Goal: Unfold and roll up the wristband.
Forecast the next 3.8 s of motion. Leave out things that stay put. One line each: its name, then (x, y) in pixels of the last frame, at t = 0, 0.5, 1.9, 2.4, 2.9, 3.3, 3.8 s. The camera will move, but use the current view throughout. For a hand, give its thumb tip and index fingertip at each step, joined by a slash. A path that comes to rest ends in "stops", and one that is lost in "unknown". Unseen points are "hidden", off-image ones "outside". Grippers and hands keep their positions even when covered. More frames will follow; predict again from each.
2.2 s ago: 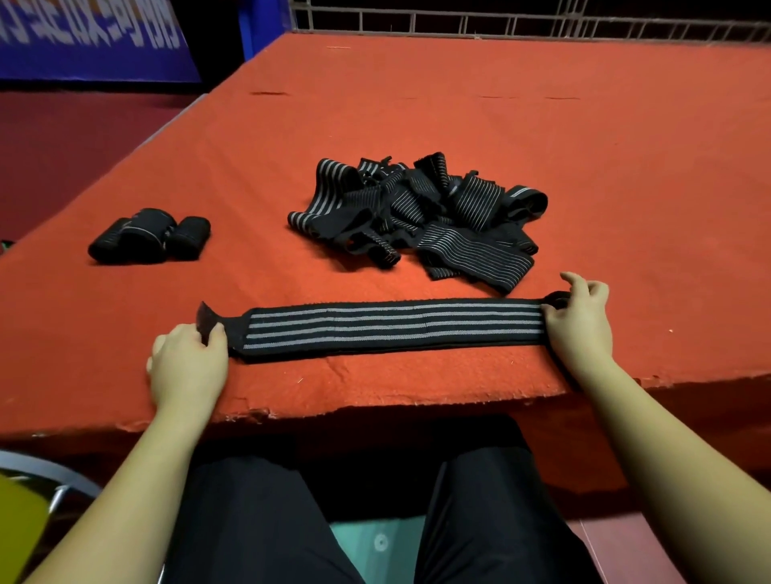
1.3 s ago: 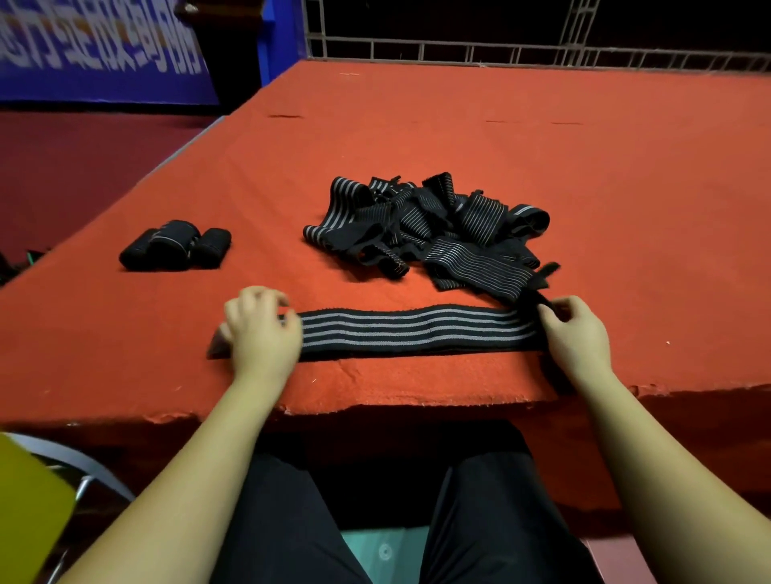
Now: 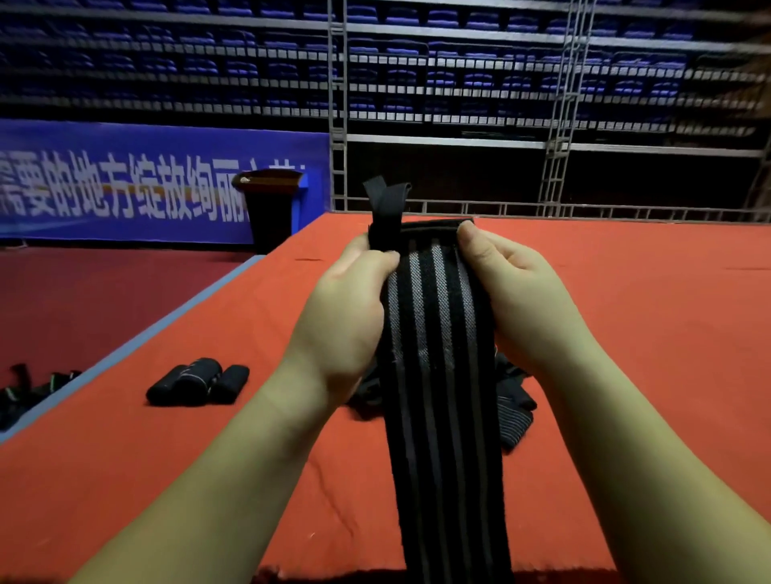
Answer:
black wristband with wide gray stripes: (442, 397) (392, 448) (379, 529) (379, 528) (378, 524) (371, 526) (378, 531)
left hand: (399, 251)/(414, 259) (359, 390)/(383, 366) (361, 475)/(374, 462) (362, 481)/(375, 465) (368, 460)/(373, 464) (363, 474)/(359, 465) (365, 489)/(372, 486)
right hand: (455, 227)/(420, 253) (410, 376)/(395, 363) (393, 477)/(378, 460) (391, 453)/(387, 470) (386, 469)/(376, 456) (380, 473)/(370, 460) (392, 509)/(384, 490)

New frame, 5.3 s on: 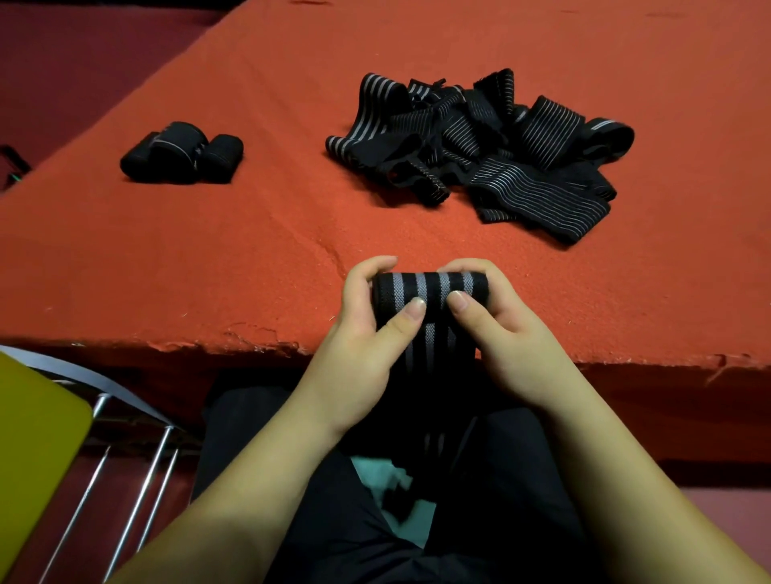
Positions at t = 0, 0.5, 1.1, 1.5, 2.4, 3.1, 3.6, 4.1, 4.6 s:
black wristband with wide gray stripes: (430, 319) (425, 322) (419, 322) (427, 306) (421, 312) (413, 325) (422, 317) (404, 327) (414, 330)
left hand: (422, 300)/(409, 257) (401, 274)/(415, 280) (397, 281)/(392, 238) (389, 266)/(400, 281) (407, 287)/(408, 253) (406, 283)/(406, 261) (414, 284)/(403, 258) (397, 263)/(399, 272) (410, 297)/(399, 260)
right hand: (447, 298)/(435, 277) (456, 283)/(424, 268) (450, 272)/(428, 287) (440, 281)/(435, 263) (441, 278)/(423, 262) (446, 263)/(417, 262) (446, 250)/(431, 258) (424, 286)/(409, 265) (435, 275)/(419, 268)

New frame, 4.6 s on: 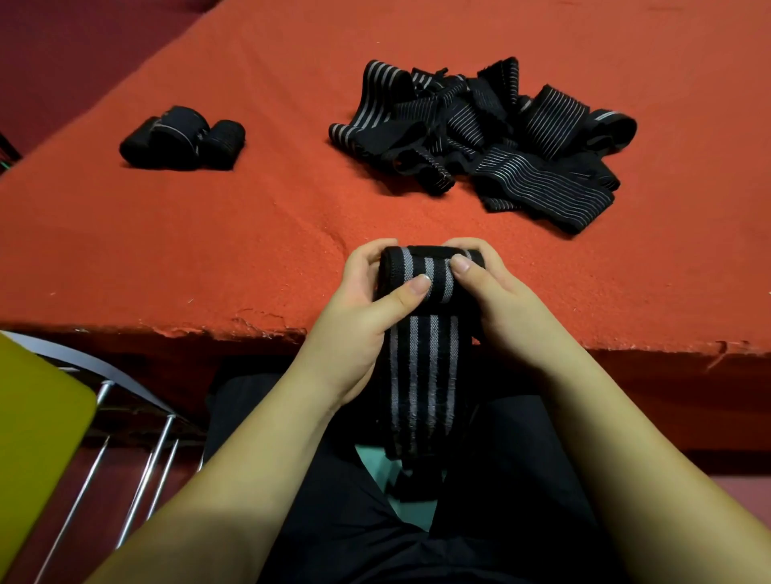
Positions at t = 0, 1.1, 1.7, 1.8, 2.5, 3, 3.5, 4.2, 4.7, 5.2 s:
black wristband with wide gray stripes: (426, 313) (436, 319) (433, 318) (432, 319) (442, 315) (427, 317) (421, 303) (430, 304) (383, 249) (376, 234)
left hand: (424, 280)/(411, 244) (439, 303)/(428, 255) (406, 251)/(457, 280) (417, 255)/(455, 279) (432, 306)/(425, 250) (416, 252)/(446, 278) (421, 288)/(418, 259) (436, 266)/(425, 262) (359, 217)/(375, 225) (375, 220)/(352, 224)
right hand: (449, 258)/(432, 251) (459, 255)/(440, 265) (441, 286)/(443, 261) (441, 287)/(440, 262) (457, 254)/(441, 254) (436, 285)/(436, 262) (467, 242)/(428, 251) (436, 252)/(421, 267) (424, 294)/(419, 298) (420, 271)/(442, 281)

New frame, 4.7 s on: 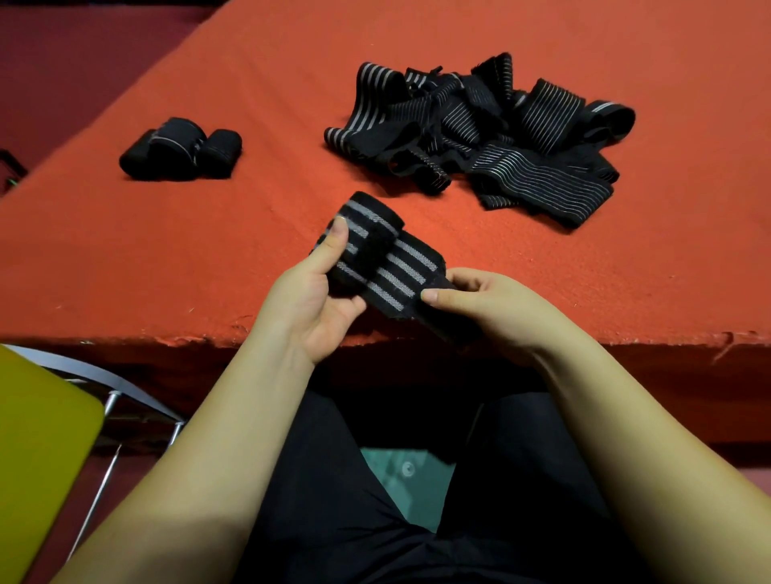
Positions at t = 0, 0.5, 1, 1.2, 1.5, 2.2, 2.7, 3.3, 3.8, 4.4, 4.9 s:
black wristband with wide gray stripes: (377, 253) (369, 238) (394, 240) (397, 240) (385, 255) (372, 230) (348, 195) (261, 142) (247, 150) (252, 145) (252, 145)
left hand: (351, 222)/(370, 228) (368, 224)/(347, 229) (390, 258)/(364, 230) (392, 252)/(363, 226) (395, 291)/(395, 238) (392, 265)/(347, 212) (364, 218)/(330, 182) (278, 159)/(230, 131) (251, 173)/(230, 156) (246, 179)/(237, 163) (348, 176)/(351, 160)
right hand: (421, 296)/(416, 299) (415, 273)/(437, 283) (423, 264)/(440, 273) (424, 264)/(446, 269) (418, 267)/(435, 268) (401, 249)/(372, 233) (357, 189)/(338, 202) (253, 131)/(258, 154) (239, 118)/(279, 145) (272, 153)/(276, 150) (403, 157)/(397, 159)

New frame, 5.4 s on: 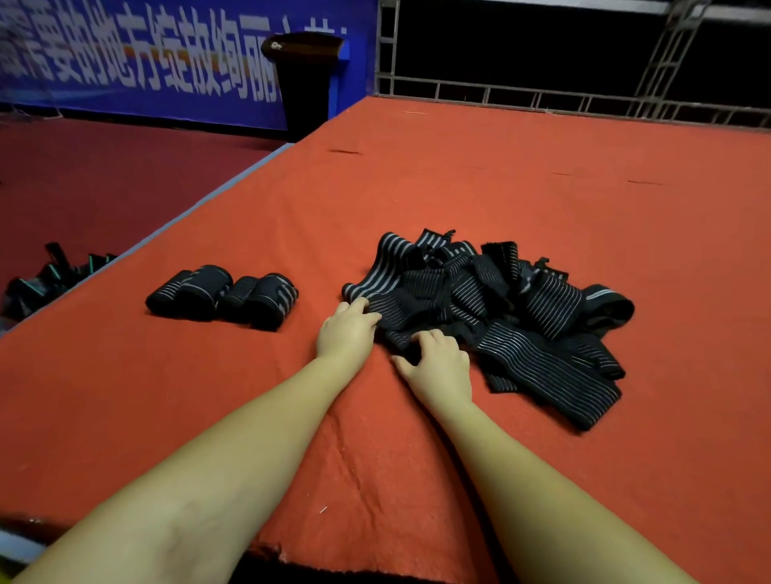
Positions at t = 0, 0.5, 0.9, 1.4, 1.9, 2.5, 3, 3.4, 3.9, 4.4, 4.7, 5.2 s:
black wristband with thin stripes: (398, 323) (377, 290) (356, 299) (372, 365) (452, 383) (431, 450) (434, 466) (440, 473) stops
black wristband with thin stripes: (548, 372) (548, 372) (548, 372) (548, 372) (548, 372) (548, 372) (548, 372) (548, 372) (535, 366) (537, 362) (540, 344) (509, 293)
left hand: (373, 320)/(379, 312) (320, 240)/(330, 253) (268, 228)/(278, 227) (275, 276)/(283, 274) (298, 364)/(305, 352) (284, 432)/(280, 444) (274, 452)/(276, 452) (357, 417)/(362, 414) (480, 345)/(481, 340) (505, 328)/(495, 325) (515, 316)/(511, 312) (468, 222)/(455, 199)
right hand: (395, 354)/(414, 342) (416, 352)/(417, 346) (437, 348)/(440, 339) (468, 436)/(469, 429) (607, 416)/(594, 401) (619, 481)/(607, 468) (615, 500)/(611, 491) (592, 442)/(596, 437) (549, 408)/(580, 372) (563, 411)/(579, 376) (578, 413)/(587, 373) (553, 335)/(546, 331)

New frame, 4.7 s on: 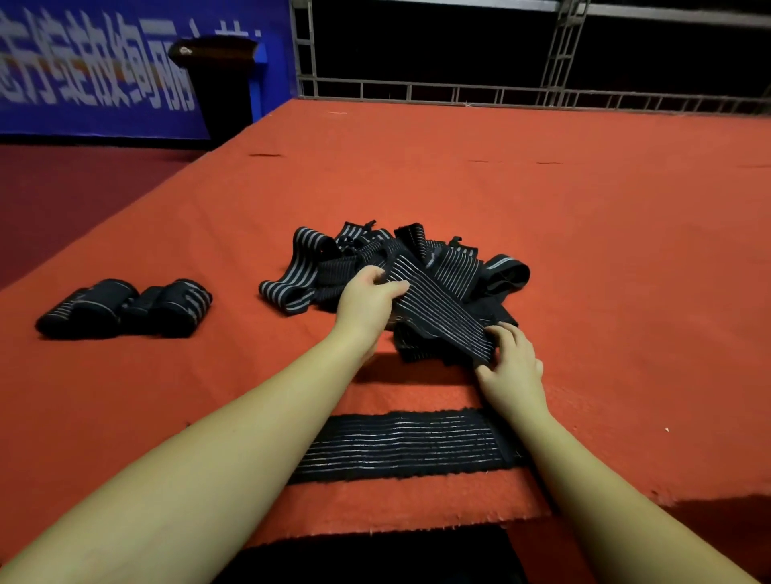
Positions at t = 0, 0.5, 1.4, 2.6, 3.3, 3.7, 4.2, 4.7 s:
black wristband with thin stripes: (440, 311) (389, 268) (298, 281) (313, 385) (329, 463) (331, 465) (332, 467) (359, 468)
left hand: (406, 287)/(402, 283) (328, 200)/(312, 180) (180, 216)/(182, 209) (140, 345)/(150, 348) (179, 430)/(167, 415) (182, 441)/(174, 424) (184, 447)/(171, 429) (359, 385)/(354, 356)
right hand: (480, 367)/(485, 331) (446, 300)/(441, 298) (421, 327)/(420, 313) (463, 353)/(478, 341) (491, 409)/(496, 401) (493, 416)/(501, 407) (493, 432)/(512, 440) (449, 385)/(445, 375)

